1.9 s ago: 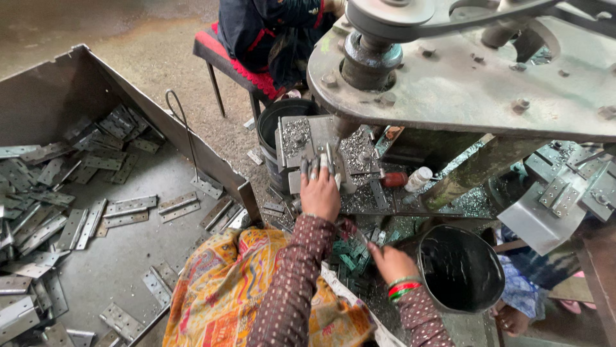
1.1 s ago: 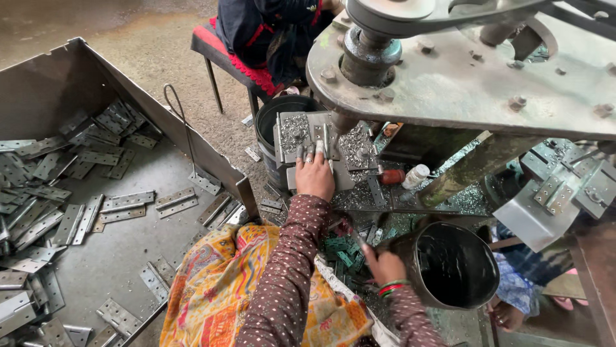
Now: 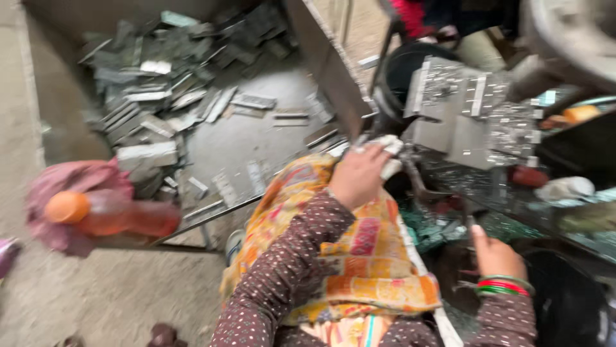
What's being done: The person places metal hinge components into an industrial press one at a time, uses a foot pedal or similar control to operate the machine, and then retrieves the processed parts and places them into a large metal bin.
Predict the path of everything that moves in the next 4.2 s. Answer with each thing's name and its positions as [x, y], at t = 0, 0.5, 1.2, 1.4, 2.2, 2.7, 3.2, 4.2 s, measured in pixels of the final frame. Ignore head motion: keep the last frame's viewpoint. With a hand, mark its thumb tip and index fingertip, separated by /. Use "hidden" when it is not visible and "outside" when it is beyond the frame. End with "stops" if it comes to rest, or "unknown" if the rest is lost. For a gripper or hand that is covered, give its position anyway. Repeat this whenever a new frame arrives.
metal machine lever: [468, 212] [466, 214] [466, 215] [464, 214] [442, 212] [444, 210] [444, 211] [443, 216]
steel hinge: [478, 94] [478, 94] [478, 94] [478, 94] [478, 94] [478, 94] [478, 94] [463, 84]
steel hinge: [258, 175] [258, 175] [248, 188] [248, 196] [398, 144] [461, 138] [452, 131] [453, 121]
left hand: [375, 174]/[388, 152] [251, 162]/[254, 157] [250, 167]/[243, 162] [247, 181]/[246, 180] [372, 143]/[365, 129] [440, 156]/[428, 131] [451, 156]/[439, 142] [443, 149]/[438, 137]
right hand: [479, 230]/[479, 250] [480, 226]/[481, 249] [480, 225]/[482, 247] [476, 222]/[479, 242] [456, 224]/[457, 243] [457, 222]/[461, 241] [456, 222]/[461, 243] [450, 227]/[457, 246]

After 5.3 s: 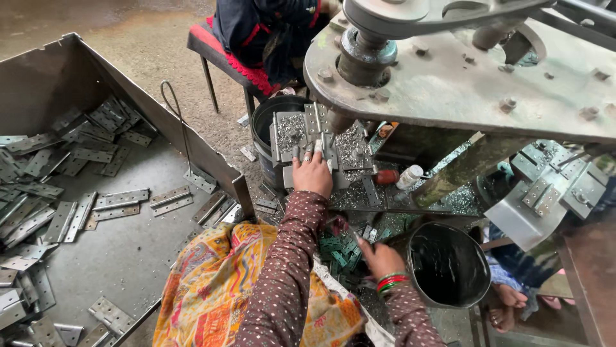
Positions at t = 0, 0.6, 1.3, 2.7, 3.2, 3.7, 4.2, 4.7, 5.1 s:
steel hinge: [322, 147] [318, 139] [319, 127] [337, 164] [330, 174] [324, 158] [321, 149] [318, 142] [319, 138]
left hand: [324, 163]/[323, 163] [320, 163]/[319, 162] [320, 158]/[319, 159] [328, 179]/[327, 174] [331, 205]/[316, 191] [327, 180]/[323, 177] [324, 172]/[321, 171] [322, 161]/[319, 161] [326, 169]/[320, 172]

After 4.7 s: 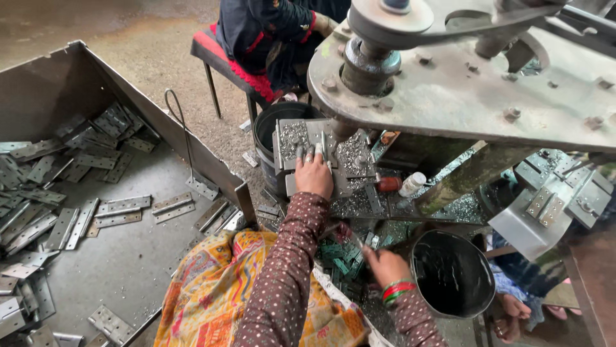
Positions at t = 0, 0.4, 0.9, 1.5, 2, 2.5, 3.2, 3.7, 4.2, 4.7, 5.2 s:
metal machine lever: [356, 240] [358, 239] [368, 234] [380, 224] [379, 225] [364, 236] [359, 239] [358, 237] [360, 239] [357, 239] [353, 243]
steel hinge: [322, 146] [324, 141] [323, 141] [323, 141] [323, 141] [323, 141] [323, 141] [323, 141] [323, 141] [319, 132] [318, 130]
steel hinge: [112, 324] [112, 324] [112, 324] [112, 324] [121, 295] [188, 235] [332, 186] [323, 180] [328, 169] [324, 161] [323, 159]
left hand: [327, 165]/[323, 164] [331, 173]/[325, 175] [337, 194]/[338, 186] [132, 287]/[111, 287] [135, 286]/[124, 278] [202, 236]/[191, 215] [324, 205]/[320, 185] [325, 211]/[319, 193] [338, 190]/[331, 179] [333, 183]/[327, 176] [329, 186]/[324, 176]
right hand: [367, 249]/[380, 265] [371, 242]/[382, 259] [376, 244]/[380, 262] [386, 227]/[397, 238] [385, 228]/[398, 246] [374, 242]/[384, 258] [369, 248]/[382, 261] [370, 245]/[383, 258] [369, 246]/[382, 260] [367, 248]/[382, 258] [362, 254]/[372, 267]

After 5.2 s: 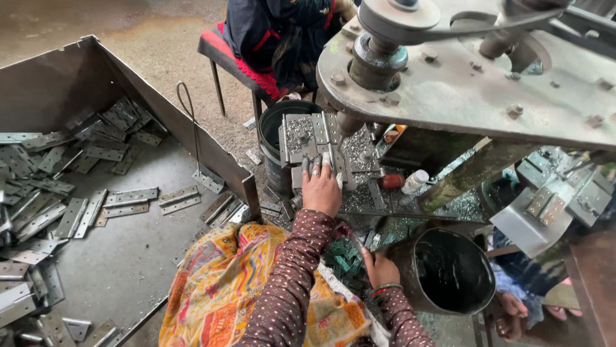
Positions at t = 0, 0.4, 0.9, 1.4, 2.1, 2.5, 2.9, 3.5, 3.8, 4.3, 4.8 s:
metal machine lever: [355, 240] [360, 238] [362, 236] [365, 232] [363, 233] [362, 233] [362, 232] [360, 242] [365, 232] [361, 242] [362, 243]
steel hinge: [330, 155] [331, 151] [330, 143] [331, 136] [340, 176] [336, 164] [332, 174] [331, 159] [332, 156] [332, 150] [330, 142]
left hand: [334, 182]/[329, 173] [334, 172]/[331, 168] [332, 167]/[330, 167] [336, 165]/[333, 167] [339, 208]/[336, 195] [343, 177]/[342, 175] [329, 200]/[318, 181] [336, 183]/[330, 171] [336, 183]/[333, 177] [335, 173]/[332, 168] [331, 169]/[329, 165]
right hand: [364, 251]/[374, 264] [371, 246]/[382, 262] [374, 243]/[385, 257] [378, 239]/[388, 253] [375, 238]/[386, 253] [374, 238]/[382, 253] [374, 239]/[383, 254] [369, 250]/[375, 260] [378, 239]/[385, 258] [374, 247]/[380, 262] [373, 249]/[381, 258]

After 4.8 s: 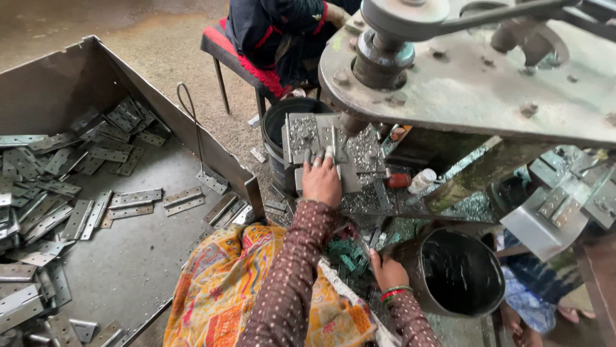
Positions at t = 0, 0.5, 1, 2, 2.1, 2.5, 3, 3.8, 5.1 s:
metal machine lever: [364, 243] [363, 242] [390, 229] [386, 229] [385, 228] [377, 237] [366, 245] [364, 240] [363, 239]
steel hinge: [333, 142] [335, 135] [333, 142] [333, 142] [333, 142] [333, 142] [333, 142] [328, 132] [323, 119]
steel hinge: [60, 331] [60, 331] [60, 331] [81, 305] [93, 295] [284, 204] [338, 190] [333, 164] [327, 145]
left hand: [333, 168]/[332, 164] [335, 168]/[334, 167] [169, 276]/[154, 269] [93, 310]/[72, 302] [104, 302]/[78, 293] [273, 211]/[277, 186] [342, 223]/[334, 203] [342, 189]/[334, 183] [330, 170]/[328, 170]
right hand: [375, 249]/[383, 258] [370, 254]/[381, 265] [390, 233]/[400, 258] [389, 230]/[400, 250] [389, 228]/[404, 247] [388, 242]/[398, 257] [375, 250]/[388, 266] stops

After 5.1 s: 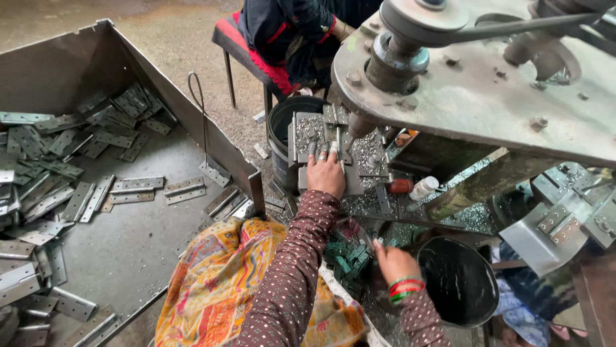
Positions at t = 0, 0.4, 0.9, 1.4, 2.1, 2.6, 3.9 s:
steel hinge: [338, 142] [338, 142] [337, 133] [359, 196] [344, 174] [341, 161] [343, 157]
left hand: [338, 166]/[336, 167] [338, 174]/[337, 172] [337, 159]/[336, 160] [348, 206]/[348, 195] [336, 196]/[332, 175] [344, 184]/[340, 169] [344, 185]/[342, 182]
right hand: [379, 245]/[386, 261] [380, 243]/[387, 262] [370, 254]/[374, 263] [379, 241]/[385, 254] [378, 242]/[386, 260] [373, 249]/[382, 261] [376, 254]/[378, 271]

